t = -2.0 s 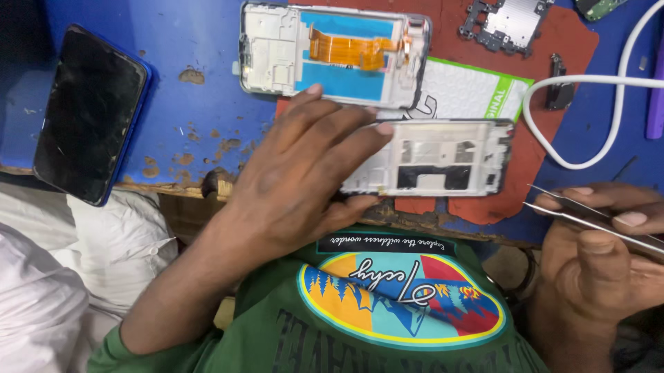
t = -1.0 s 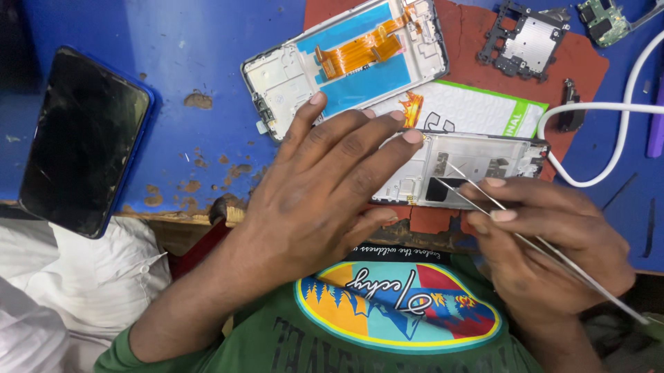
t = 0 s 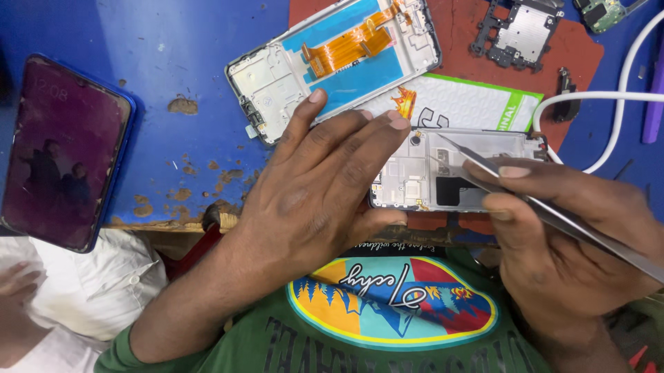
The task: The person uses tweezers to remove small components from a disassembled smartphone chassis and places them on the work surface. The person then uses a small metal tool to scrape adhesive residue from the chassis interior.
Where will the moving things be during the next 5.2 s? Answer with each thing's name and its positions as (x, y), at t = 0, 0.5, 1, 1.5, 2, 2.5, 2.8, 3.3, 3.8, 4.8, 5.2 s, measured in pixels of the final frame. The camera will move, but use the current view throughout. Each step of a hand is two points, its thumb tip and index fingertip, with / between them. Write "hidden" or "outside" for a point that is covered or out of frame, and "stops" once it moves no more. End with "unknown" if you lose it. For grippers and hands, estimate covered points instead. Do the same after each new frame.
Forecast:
metal tweezers: (555, 213) (555, 207) (550, 200) (520, 208) (507, 213) (552, 182) (543, 212) (495, 217) (503, 212) (556, 178) (548, 176)
gray phone chassis with black patch: (454, 171) (448, 172) (426, 183) (411, 187) (413, 189) (414, 194) (412, 195) (404, 191) (406, 190) (443, 175) (447, 173)
left hand: (406, 227)/(395, 123) (394, 220)/(400, 128) (360, 188)/(397, 117) (372, 200)/(395, 112) (354, 183)/(399, 105) (360, 173)/(401, 107) (376, 182)/(404, 110) (351, 172)/(395, 104) (348, 164)/(392, 102) (395, 200)/(406, 96) (405, 201)/(409, 91)
right hand: (498, 193)/(518, 182) (471, 183)/(505, 167) (459, 187)/(479, 158) (456, 203)/(447, 173) (452, 207)/(445, 179) (489, 191)/(459, 166) (482, 209)/(451, 178) (461, 202)/(441, 186) (457, 209)/(445, 178) (499, 174)/(508, 151) (481, 168)/(495, 138)

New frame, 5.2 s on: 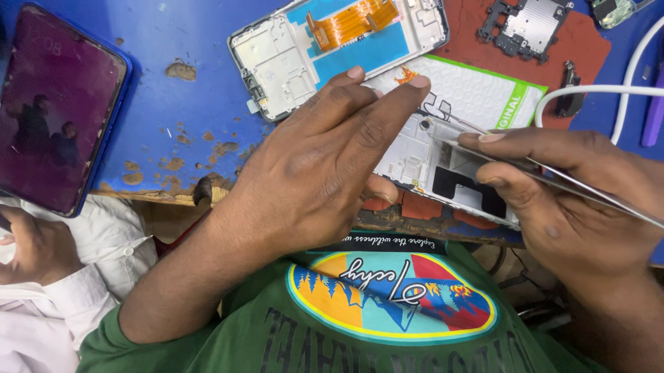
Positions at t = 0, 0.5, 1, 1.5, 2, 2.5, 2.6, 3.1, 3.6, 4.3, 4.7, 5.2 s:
metal tweezers: (555, 178) (552, 183) (479, 227) (450, 220) (447, 202) (449, 201) (452, 213) (574, 189) (597, 181) (611, 229) (610, 226) (628, 222)
gray phone chassis with black patch: (451, 168) (449, 168) (445, 166) (469, 154) (490, 136) (497, 130) (495, 131) (488, 138) (499, 149) (486, 157) stops
left hand: (406, 195)/(419, 78) (408, 193)/(421, 84) (407, 201)/(418, 95) (404, 190)/(424, 106) (424, 191)/(437, 112) (425, 190)/(440, 106) (424, 192)/(439, 104) (422, 196)/(441, 99) (440, 187)/(441, 139) (407, 181)/(427, 167) (371, 175)/(395, 172) (386, 153)/(416, 133)
right hand: (487, 166)/(504, 137) (473, 167)/(485, 141) (432, 205)/(450, 171) (421, 203)/(434, 172) (429, 186)/(439, 152) (438, 178)/(445, 145) (437, 179)/(449, 144) (521, 163)/(521, 138) (574, 183)/(542, 174) (621, 223)/(572, 212) (581, 212)/(550, 197) outside/(583, 207)

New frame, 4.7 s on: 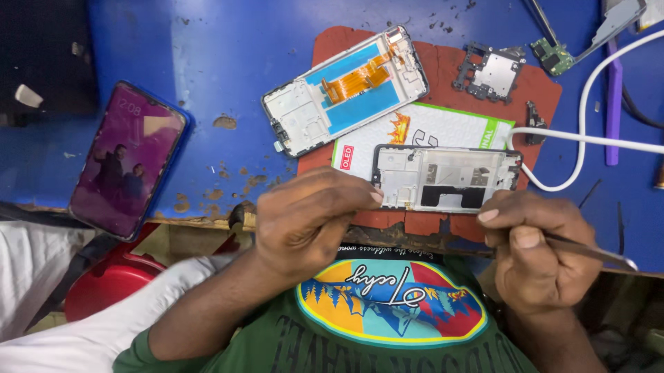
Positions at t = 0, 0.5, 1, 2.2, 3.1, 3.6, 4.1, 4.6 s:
metal tweezers: (555, 240) (568, 235) (559, 239) (519, 218) (519, 225) (518, 229) (528, 211) (529, 216)
gray phone chassis with black patch: (446, 180) (446, 180) (446, 180) (430, 195) stops
left hand: (350, 201)/(368, 198) (361, 182)/(382, 165) (401, 156)/(413, 133) (385, 233)/(397, 168) stops
right hand: (530, 228)/(507, 217) (639, 246)/(535, 225) (491, 233)/(516, 223) (450, 192)/(453, 182) (448, 192)/(457, 181) (447, 191)/(453, 181) (454, 190)/(457, 178) (456, 194)/(467, 182)

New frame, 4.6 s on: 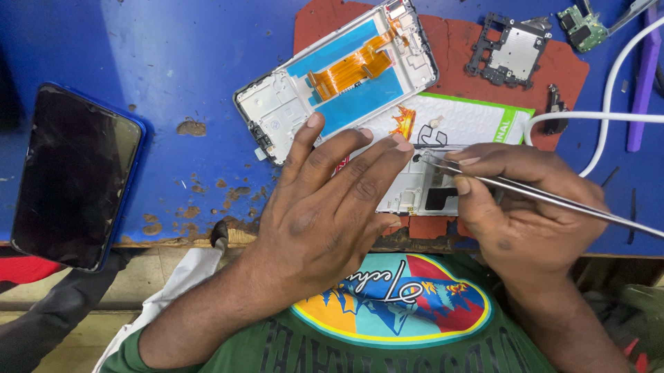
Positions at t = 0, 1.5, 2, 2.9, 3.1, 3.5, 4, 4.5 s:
metal tweezers: (545, 197) (528, 210) (536, 199) (549, 200) (562, 211) (438, 207) (430, 191) (435, 202)
gray phone chassis with black patch: (441, 180) (435, 177) (434, 177) (434, 175) (434, 176) (403, 180) (401, 179) (396, 179)
left hand: (388, 219)/(402, 149) (386, 214)/(399, 141) (385, 213)/(397, 140) (380, 210)/(393, 137) stops
right hand: (463, 176)/(475, 162) (446, 172)/(463, 158) (455, 164)/(469, 164) (464, 169)/(488, 166) (480, 174)/(487, 165) (418, 163)/(423, 153) (417, 159)/(432, 149) (414, 166)/(429, 153)

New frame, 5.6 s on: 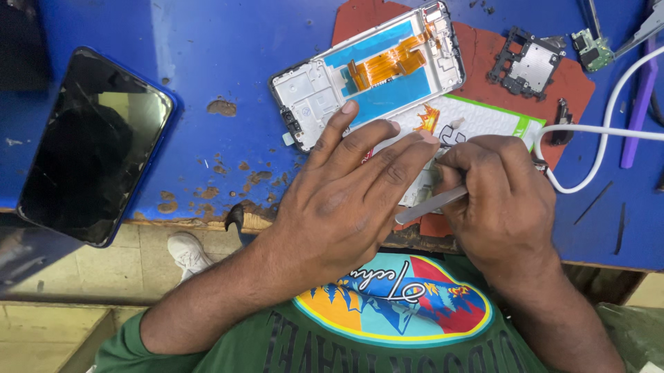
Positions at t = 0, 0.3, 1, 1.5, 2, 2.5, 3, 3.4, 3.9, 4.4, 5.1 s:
metal tweezers: (444, 199) (455, 194) (557, 121) (502, 104) (500, 101) (498, 101) (495, 99) (501, 100) (514, 93) (511, 142) (514, 144)
gray phone chassis with black patch: (426, 182) (427, 180) (469, 186) (468, 187) (471, 184) (470, 184) (469, 183) (470, 184) (477, 184) (452, 168) (452, 168)
small round black component: hidden hidden (486, 134) (459, 126) (461, 123) (462, 124) (463, 121) (462, 122) (471, 125) (458, 174) (454, 176)
left hand: (395, 198)/(428, 137) (402, 208)/(426, 136) (426, 215)/(439, 143) (441, 220)/(441, 135) (444, 216)/(445, 135) (447, 212)/(448, 132) (447, 209)/(448, 130) (447, 208)/(448, 127) (451, 203)/(452, 134) (457, 181)/(456, 152) (442, 185)/(442, 157)
right hand: (442, 162)/(455, 155) (446, 166)/(458, 157) (499, 130)/(506, 128) (471, 123)/(490, 119) (472, 124)/(492, 127) (472, 120)/(494, 125) (475, 119)/(493, 120) (472, 116)/(499, 122) (485, 118)/(505, 95) (472, 166)/(493, 144) (484, 176)/(482, 163)

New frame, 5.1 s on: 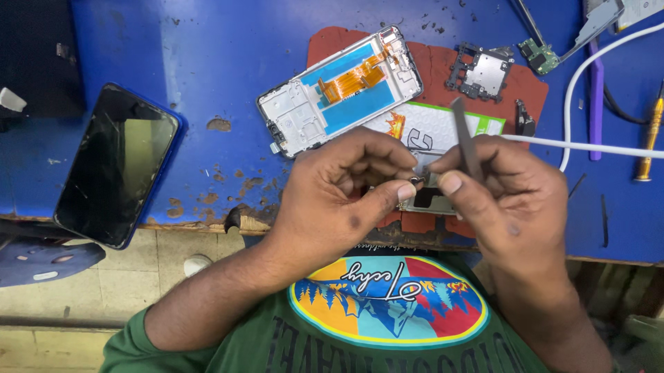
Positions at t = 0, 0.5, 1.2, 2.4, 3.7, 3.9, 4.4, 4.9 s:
metal tweezers: (469, 150) (441, 167) (444, 148) (433, 166) (551, 189) (494, 265) (399, 101) (396, 113)
gray phone chassis with black patch: (430, 191) (430, 191) (430, 191) (430, 191) (481, 207) (475, 208) stops
phone display frame with blue film and orange cable: (340, 92) (340, 92) (340, 92) (340, 92) (404, 152) stops
small round black component: (417, 181) (414, 183) (409, 186) (397, 196) hidden hidden (390, 123) (391, 123)
left hand: (408, 191)/(407, 165) (408, 192)/(406, 153) (401, 196)/(398, 171) (367, 204)/(373, 184) (367, 186)/(384, 116) (369, 193)/(383, 109) (378, 180)/(374, 153) (380, 183)/(374, 152)
right hand: (446, 181)/(444, 170) (425, 187)/(426, 186) (422, 180)/(424, 185) (411, 192)/(407, 189) (525, 188)/(534, 182) (476, 262)/(473, 243) (401, 123)/(413, 105) (405, 124)/(419, 106)

